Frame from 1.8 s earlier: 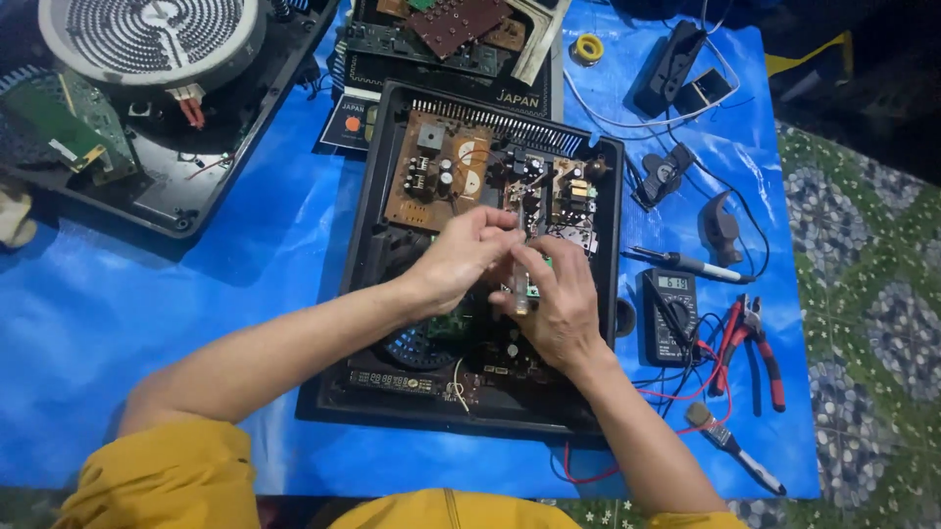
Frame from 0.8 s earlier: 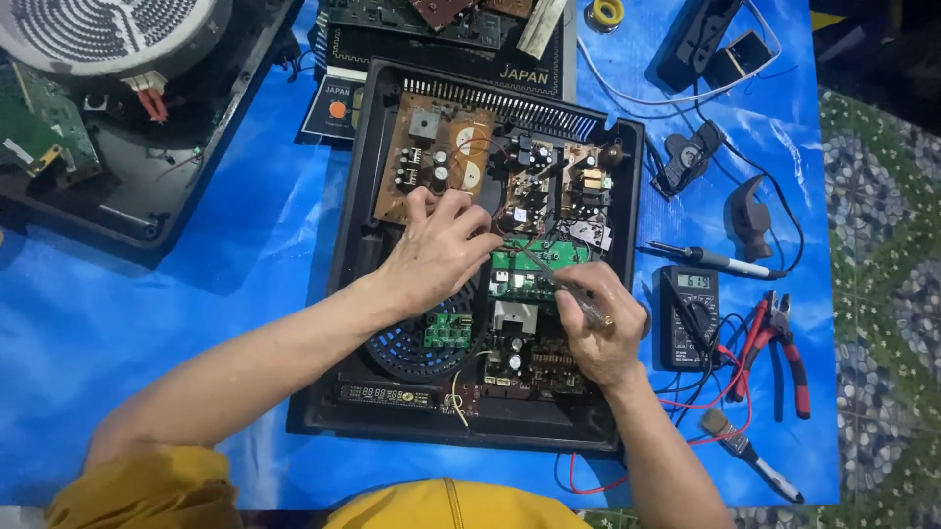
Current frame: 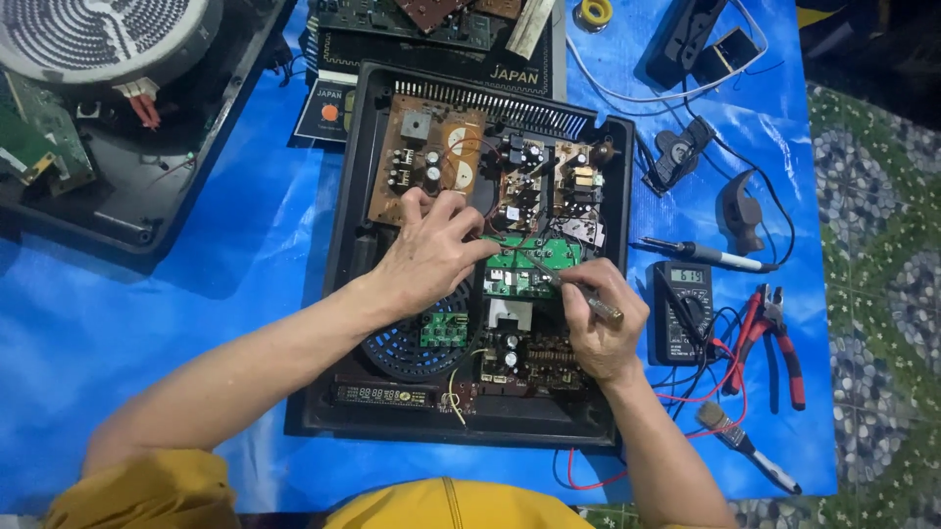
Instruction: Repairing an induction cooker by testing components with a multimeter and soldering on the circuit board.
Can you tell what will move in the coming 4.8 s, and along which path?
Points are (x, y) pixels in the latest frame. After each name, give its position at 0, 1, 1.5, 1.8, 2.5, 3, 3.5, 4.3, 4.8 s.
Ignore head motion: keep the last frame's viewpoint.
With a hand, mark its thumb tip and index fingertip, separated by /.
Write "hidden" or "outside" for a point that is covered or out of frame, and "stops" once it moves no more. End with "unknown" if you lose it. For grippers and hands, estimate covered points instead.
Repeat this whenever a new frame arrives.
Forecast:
clear-handled tester screwdriver: (568, 285) (563, 290) (561, 289) (560, 289) (562, 289) (559, 292) (560, 291) (555, 303) (563, 296)
right hand: (567, 282)/(560, 277) (561, 289)/(554, 281) (558, 287)/(552, 280) (557, 289)/(550, 281) (560, 288)/(552, 281) (553, 291)/(547, 283) (556, 292)/(549, 286) (545, 303)/(542, 298) (557, 296)/(550, 289)

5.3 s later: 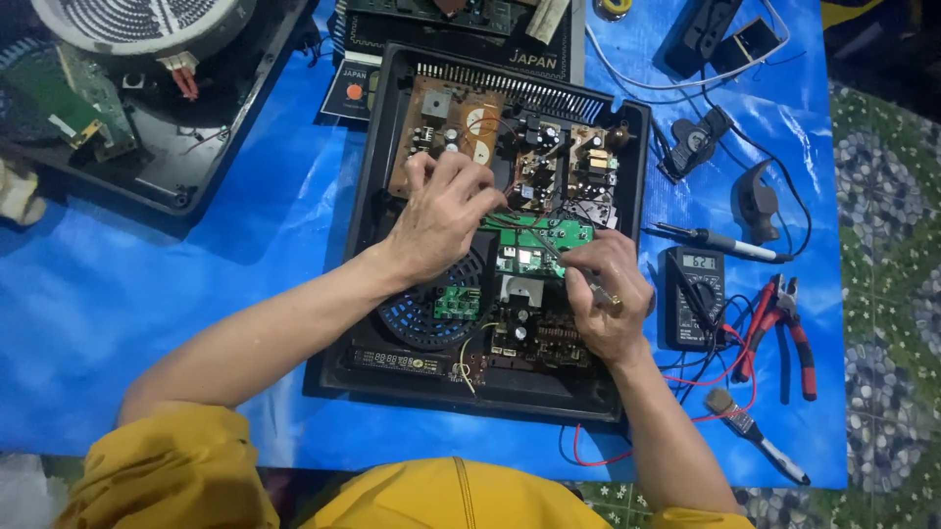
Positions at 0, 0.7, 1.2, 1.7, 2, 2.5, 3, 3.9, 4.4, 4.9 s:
clear-handled tester screwdriver: (572, 267) (568, 266) (570, 269) (568, 268) (568, 267) (565, 265) (569, 266) (601, 262) (584, 267) (580, 266)
left hand: (480, 203)/(495, 203) (480, 206)/(488, 210) (469, 203)/(474, 196) (470, 210)/(470, 205) (473, 210)/(472, 207) (474, 209)/(471, 210) (473, 210)/(475, 212) (491, 253)/(503, 239) stops
right hand: (567, 269)/(562, 262) (560, 267)/(559, 261) (561, 266)/(559, 260) (559, 266)/(558, 259) (560, 266)/(558, 259) (559, 267)/(555, 257) (566, 265)/(561, 257) (604, 251)/(596, 262) (579, 264)/(572, 261) (573, 267)/(567, 259)

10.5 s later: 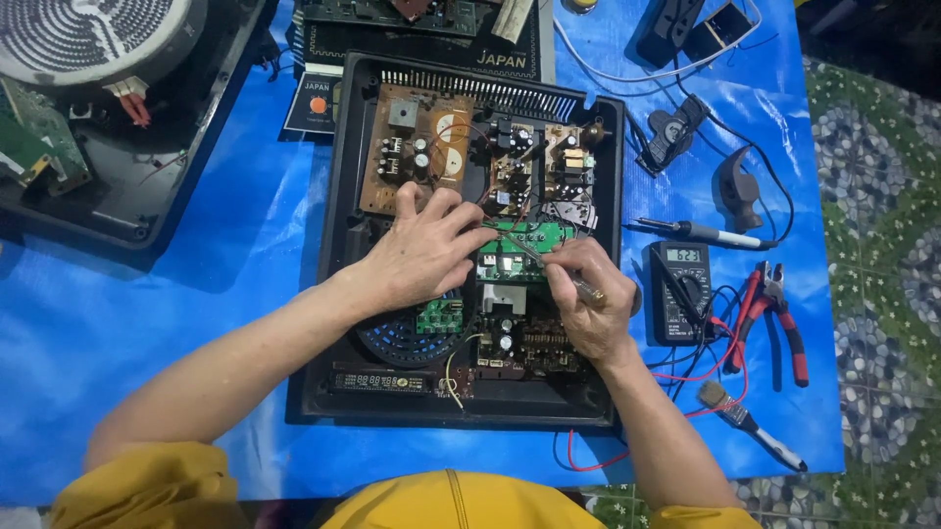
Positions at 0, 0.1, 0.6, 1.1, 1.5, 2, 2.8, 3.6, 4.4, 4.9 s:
clear-handled tester screwdriver: (554, 269) (555, 269) (553, 269) (557, 267) (556, 266) (558, 268) (560, 267) (590, 270) (594, 265) (589, 262)
left hand: (466, 264)/(484, 236) (465, 265)/(488, 238) (463, 265)/(484, 248) (463, 266)/(489, 248) (465, 263)/(490, 235) (463, 262)/(485, 236) (464, 264)/(486, 236) (464, 262)/(487, 234) (487, 267)/(492, 236) (487, 265)/(493, 236)
right hand: (550, 263)/(543, 259) (551, 263)/(543, 259) (550, 262)/(541, 257) (552, 259)/(545, 256) (550, 260)/(546, 257) (554, 259)/(549, 258) (555, 258)/(548, 259) (587, 252)/(577, 255) (596, 246)/(578, 257) (593, 243)/(577, 256)

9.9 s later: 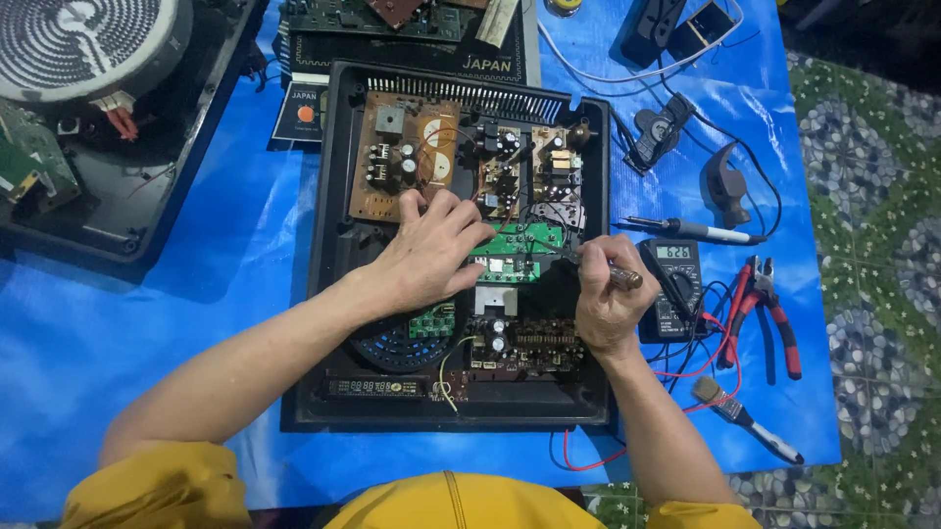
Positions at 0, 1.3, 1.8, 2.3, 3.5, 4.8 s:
clear-handled tester screwdriver: (587, 262) (577, 258) (558, 259) (557, 260) (577, 260) (570, 265)
left hand: (476, 270)/(481, 236) (477, 270)/(482, 236) (477, 271)/(482, 235) (476, 272)/(482, 237) (477, 271)/(485, 238) (478, 242)/(481, 222)
right hand: (596, 240)/(578, 255) (585, 241)/(570, 252) (549, 255)/(545, 251) (551, 254)/(545, 252) (584, 242)/(567, 253) (567, 254)/(558, 251)

